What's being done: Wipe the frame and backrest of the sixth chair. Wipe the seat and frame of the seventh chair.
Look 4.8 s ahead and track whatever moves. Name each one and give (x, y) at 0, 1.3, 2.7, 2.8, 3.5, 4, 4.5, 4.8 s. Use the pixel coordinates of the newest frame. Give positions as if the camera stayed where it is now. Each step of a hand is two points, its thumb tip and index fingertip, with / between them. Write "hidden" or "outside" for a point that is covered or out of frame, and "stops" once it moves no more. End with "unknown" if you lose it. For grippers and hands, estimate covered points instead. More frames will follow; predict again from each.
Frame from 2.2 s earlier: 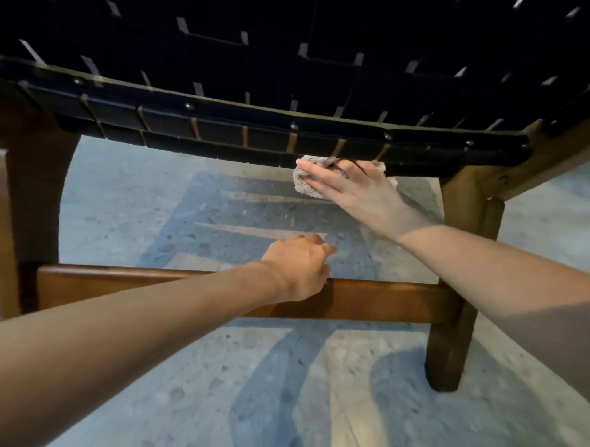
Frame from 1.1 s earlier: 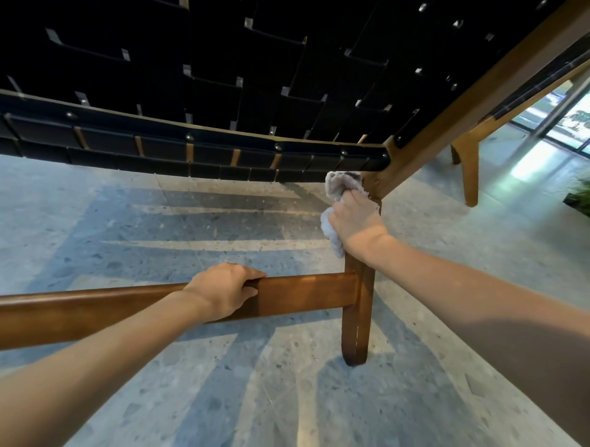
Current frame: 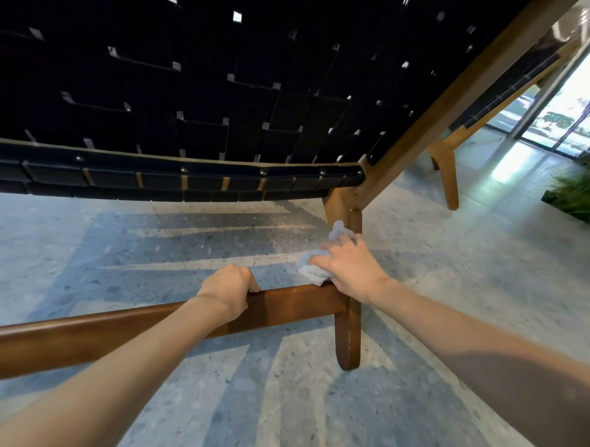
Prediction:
light gray fluffy cleaning cloth: (323, 256) (423, 120) (175, 161) (108, 158) hidden hidden hidden hidden
left hand: (243, 294)/(259, 280) (299, 164)/(317, 132) (89, 157)/(117, 106) (40, 155)/(53, 98) unknown
right hand: (332, 265)/(311, 255) (411, 181)/(411, 114) (202, 186)/(151, 120) (133, 187)/(71, 107) unknown

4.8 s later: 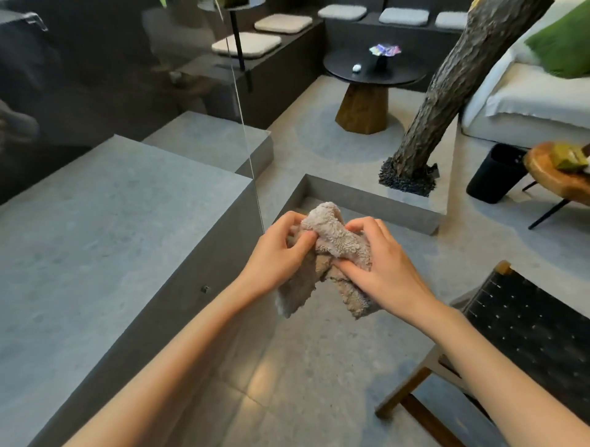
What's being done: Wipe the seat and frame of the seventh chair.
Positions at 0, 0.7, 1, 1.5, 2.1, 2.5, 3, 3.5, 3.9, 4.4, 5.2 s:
light gray fluffy cleaning cloth: (330, 249) (451, 179) (472, 180) (499, 188) (571, 254) (541, 277) (520, 287) (506, 296) (503, 296) (527, 277) (503, 292)
left hand: (316, 229)/(316, 228) (435, 181)/(453, 147) (458, 170)/(471, 166) (519, 172)/(507, 172) (581, 232)/(583, 239) (537, 251)/(540, 259) (532, 267)/(539, 273) (529, 281)/(534, 288) (528, 279)/(530, 280) (529, 274)/(528, 277) (510, 266)/(515, 276)
right hand: (330, 258)/(341, 233) (466, 173)/(477, 168) (484, 173)/(497, 174) (517, 221)/(520, 216) (582, 280)/(585, 286) (518, 287)/(525, 293) (518, 313)/(513, 317) (491, 310)/(488, 329) (487, 316)/(479, 321) (526, 270)/(536, 282) (489, 286)/(512, 299)

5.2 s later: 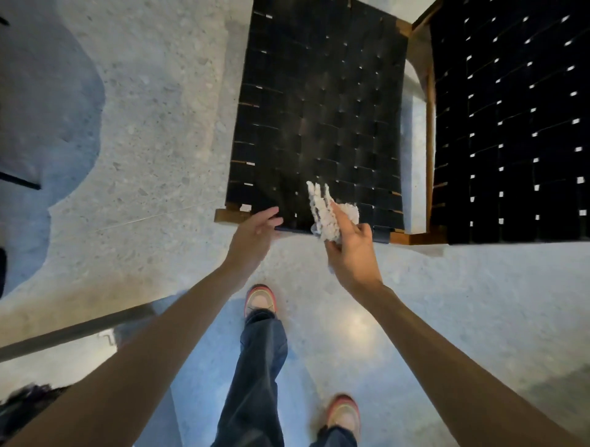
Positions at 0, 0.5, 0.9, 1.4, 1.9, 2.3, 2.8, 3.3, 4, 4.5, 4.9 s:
light gray fluffy cleaning cloth: (326, 214) (448, 278) (405, 244) (397, 235) (529, 312) outside outside outside (481, 240) (439, 263) (423, 255)
left hand: (275, 222)/(281, 207) (365, 259)/(372, 234) (372, 241)/(383, 225) (376, 235)/(374, 228) (378, 244)/(399, 225) (530, 255)/(561, 223) outside (498, 228)/(532, 203) (388, 246)/(394, 222) (380, 249)/(391, 224) (355, 249)/(366, 218)
right hand: (327, 236)/(335, 199) (444, 297)/(463, 258) (399, 258)/(413, 235) (387, 248)/(397, 231) (517, 319)/(544, 302) outside outside outside (444, 236)/(480, 229) (416, 272)/(432, 256) (399, 249)/(417, 225)

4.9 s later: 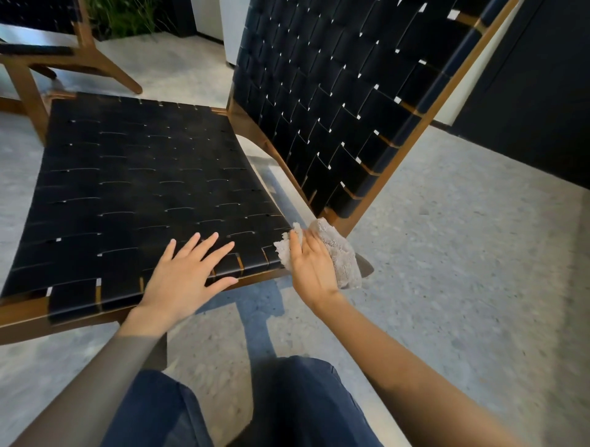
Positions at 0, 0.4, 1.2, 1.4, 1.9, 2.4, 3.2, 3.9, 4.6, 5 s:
light gray fluffy cleaning cloth: (324, 251) (297, 253) (330, 263) (343, 239) (316, 249) (295, 272) (330, 256) (358, 268) (315, 263) (276, 270)
left hand: (236, 275)/(233, 235) (238, 274)/(234, 235) (244, 271)/(235, 236) (251, 265)/(250, 233) (250, 268)/(251, 235) (247, 269)/(238, 245) (309, 264)/(301, 241) (308, 257)/(300, 235) (242, 284)/(244, 255) (159, 297)/(146, 270)
right hand: (300, 261)/(295, 221) (277, 268)/(270, 234) (331, 284)/(331, 246) (338, 262)/(350, 221) (297, 271)/(304, 228) (280, 295)/(273, 261) (315, 267)/(332, 239) (351, 277)/(361, 251) (293, 271)/(294, 260) (258, 271)/(243, 270)

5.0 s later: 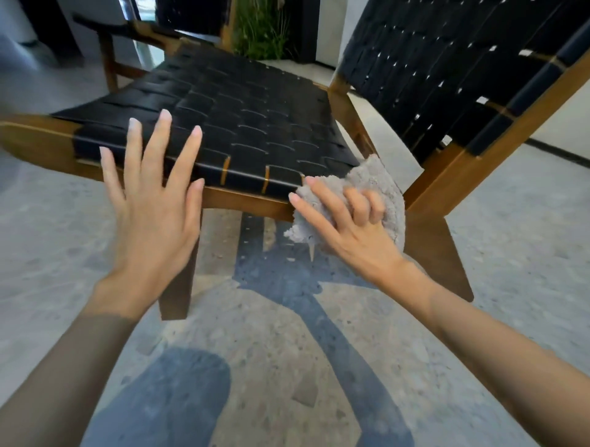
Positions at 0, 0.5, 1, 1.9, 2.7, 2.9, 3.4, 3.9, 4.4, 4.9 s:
light gray fluffy cleaning cloth: (348, 205) (195, 166) (59, 137) (158, 324) (152, 307) (126, 321) (182, 269) (175, 231) (173, 239) (178, 307)
left hand: (194, 176)/(188, 124) (49, 176)/outside outside (147, 279)/(148, 275) (139, 305)/(124, 299) (138, 299)/(132, 295) (115, 236)/(118, 234) (150, 215)/(129, 199) (161, 227)/(163, 205) (165, 308)/(166, 297)
right hand: (322, 207)/(304, 184) (161, 161)/(117, 129) (8, 176)/outside (185, 309)/(186, 297) (197, 297)/(208, 264) (151, 313)/(152, 286) (218, 254)/(219, 275) (177, 226)/(224, 217) (183, 231)/(184, 225) (180, 306)/(184, 296)

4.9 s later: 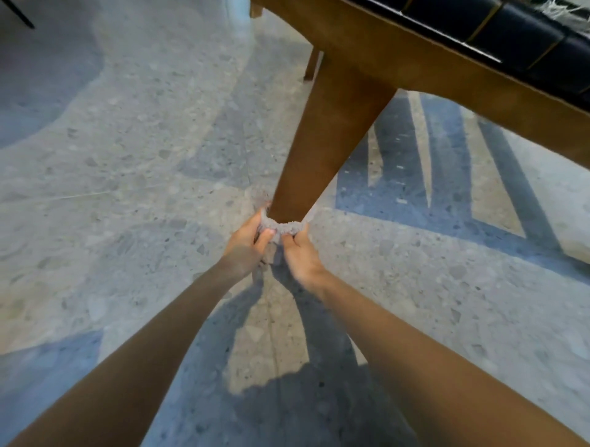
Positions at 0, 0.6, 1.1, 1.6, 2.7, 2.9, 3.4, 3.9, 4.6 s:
light gray fluffy cleaning cloth: (281, 230) (322, 165) (337, 135) (287, 220) (297, 214) (269, 219) (157, 146) hidden hidden
left hand: (269, 229)/(267, 218) (308, 155)/(299, 125) (321, 122)/(312, 79) (274, 222)/(273, 192) (284, 178)/(277, 159) (253, 192)/(246, 183) (114, 110)/(90, 104) unknown
right hand: (286, 230)/(286, 220) (331, 161)/(332, 168) (344, 134)/(347, 124) (288, 222)/(289, 208) (312, 192)/(323, 195) (280, 203)/(286, 207) (166, 129)/(165, 111) unknown

